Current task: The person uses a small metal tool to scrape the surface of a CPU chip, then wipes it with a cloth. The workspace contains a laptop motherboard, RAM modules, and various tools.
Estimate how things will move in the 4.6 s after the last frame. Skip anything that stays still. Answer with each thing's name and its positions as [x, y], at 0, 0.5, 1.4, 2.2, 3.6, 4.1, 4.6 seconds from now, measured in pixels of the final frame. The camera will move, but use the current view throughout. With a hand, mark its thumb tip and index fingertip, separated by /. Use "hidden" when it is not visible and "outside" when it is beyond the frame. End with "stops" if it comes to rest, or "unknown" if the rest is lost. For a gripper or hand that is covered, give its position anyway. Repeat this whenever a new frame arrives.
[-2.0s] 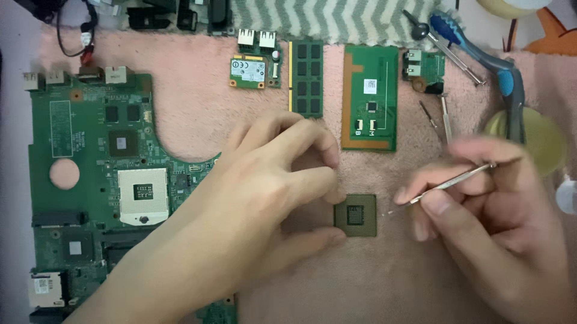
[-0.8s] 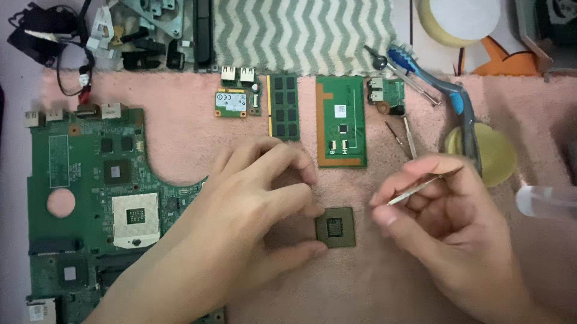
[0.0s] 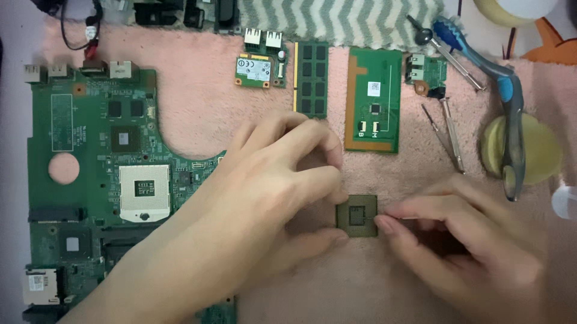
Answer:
right hand: [379, 215]/[389, 210] [375, 223]/[392, 226] [372, 228]/[385, 227] [369, 223]/[393, 232] [373, 221]/[394, 229] [369, 220]/[394, 234] [375, 219]/[401, 236]

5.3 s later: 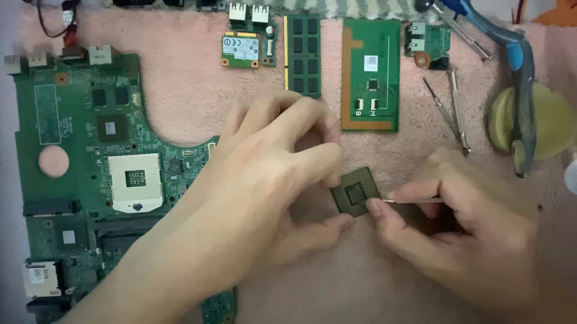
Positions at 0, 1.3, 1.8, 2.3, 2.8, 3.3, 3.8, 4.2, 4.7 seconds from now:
small silver precision screwdriver: [420, 201] [424, 201] [433, 198] [440, 196] [436, 196] [416, 201] stops
left hand: [333, 223]/[316, 190] [335, 222]/[314, 191] [341, 227]/[324, 186] [326, 209]/[358, 178] [331, 210]/[359, 179] [330, 223]/[357, 173] [329, 224]/[361, 177] [341, 227]/[354, 178] [346, 230]/[356, 179]
right hand: [373, 200]/[397, 210] [375, 202]/[400, 213] [384, 202]/[401, 207] [394, 198]/[410, 198] [391, 201]/[402, 201] [369, 196]/[386, 210] [370, 198]/[392, 213] [371, 200]/[390, 215] [373, 202]/[389, 209]

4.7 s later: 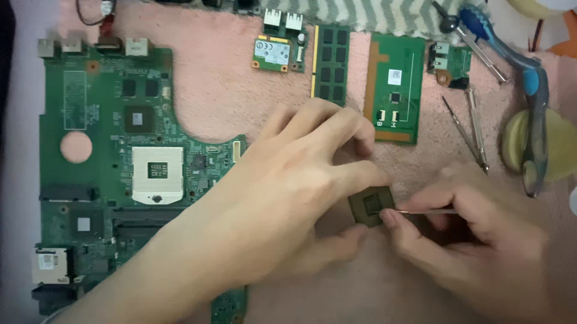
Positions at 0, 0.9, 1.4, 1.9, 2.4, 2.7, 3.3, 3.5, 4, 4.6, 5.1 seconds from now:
left hand: [365, 237]/[377, 187] [358, 233]/[374, 187] [360, 234]/[381, 188] [358, 233]/[379, 190] [360, 231]/[378, 190] [361, 235]/[372, 190] [361, 231]/[384, 185] [368, 229]/[393, 188] [364, 228]/[394, 187] [368, 227]/[391, 190] [364, 233]/[387, 187]
right hand: [390, 211]/[406, 219] [395, 210]/[411, 217] [391, 209]/[409, 219] [396, 207]/[413, 217] [397, 210]/[414, 218] [392, 212]/[411, 220] [389, 208]/[407, 215] [389, 206]/[409, 217] [400, 203]/[420, 217] [399, 204]/[419, 215] [392, 204]/[413, 215]

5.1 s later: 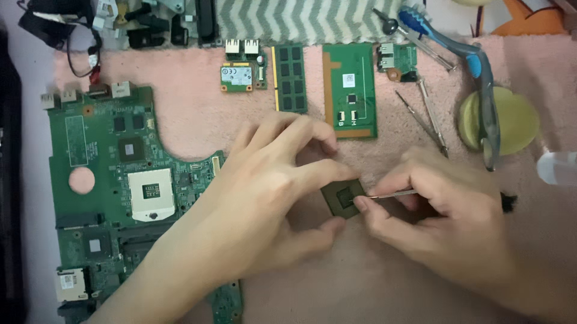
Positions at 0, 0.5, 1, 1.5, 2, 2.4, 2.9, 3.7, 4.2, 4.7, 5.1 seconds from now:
left hand: [338, 225]/[352, 181] [334, 225]/[350, 183] [333, 227]/[350, 180] [331, 226]/[347, 181] [332, 228]/[345, 185] [331, 227]/[350, 182] [333, 226]/[345, 181] [335, 226]/[347, 181] [334, 224]/[348, 179] [335, 227]/[344, 182] [335, 222]/[340, 184]

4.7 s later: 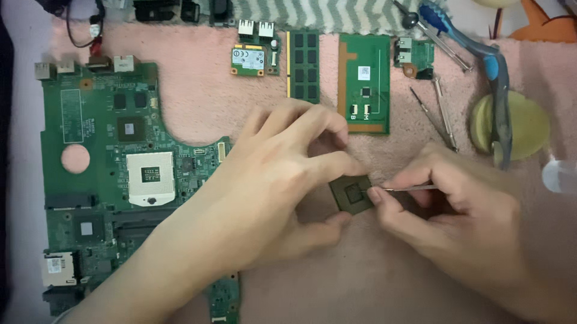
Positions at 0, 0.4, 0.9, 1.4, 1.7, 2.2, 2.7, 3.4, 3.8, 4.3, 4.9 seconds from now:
right hand: [375, 190]/[397, 197] [374, 193]/[386, 197] [366, 191]/[387, 200] [371, 189]/[389, 199] [375, 190]/[390, 195] [375, 188]/[390, 193] [367, 193]/[381, 197] [368, 190]/[383, 198] [374, 188]/[385, 196] [377, 188]/[393, 199] [373, 192]/[385, 201]

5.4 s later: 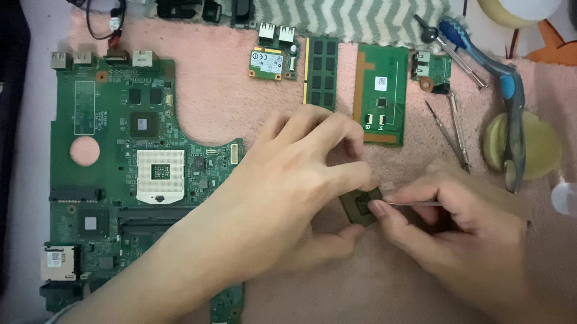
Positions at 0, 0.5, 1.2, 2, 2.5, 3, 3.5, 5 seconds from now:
small silver precision screwdriver: [422, 203] [424, 204] [422, 204] [424, 205] [427, 202] [422, 205] [433, 200] [433, 203]
left hand: [352, 233]/[357, 195] [357, 234]/[355, 195] [353, 230]/[356, 193] [353, 228]/[359, 193] [353, 232]/[355, 197] [359, 234]/[360, 193] [361, 228]/[355, 197] [386, 250]/[352, 169]
right hand: [378, 203]/[388, 210] [379, 200]/[395, 213] [378, 200]/[393, 211] [381, 205]/[393, 209] [387, 202]/[399, 210] [382, 209]/[388, 209] [391, 197]/[404, 205] [396, 205]/[396, 199]

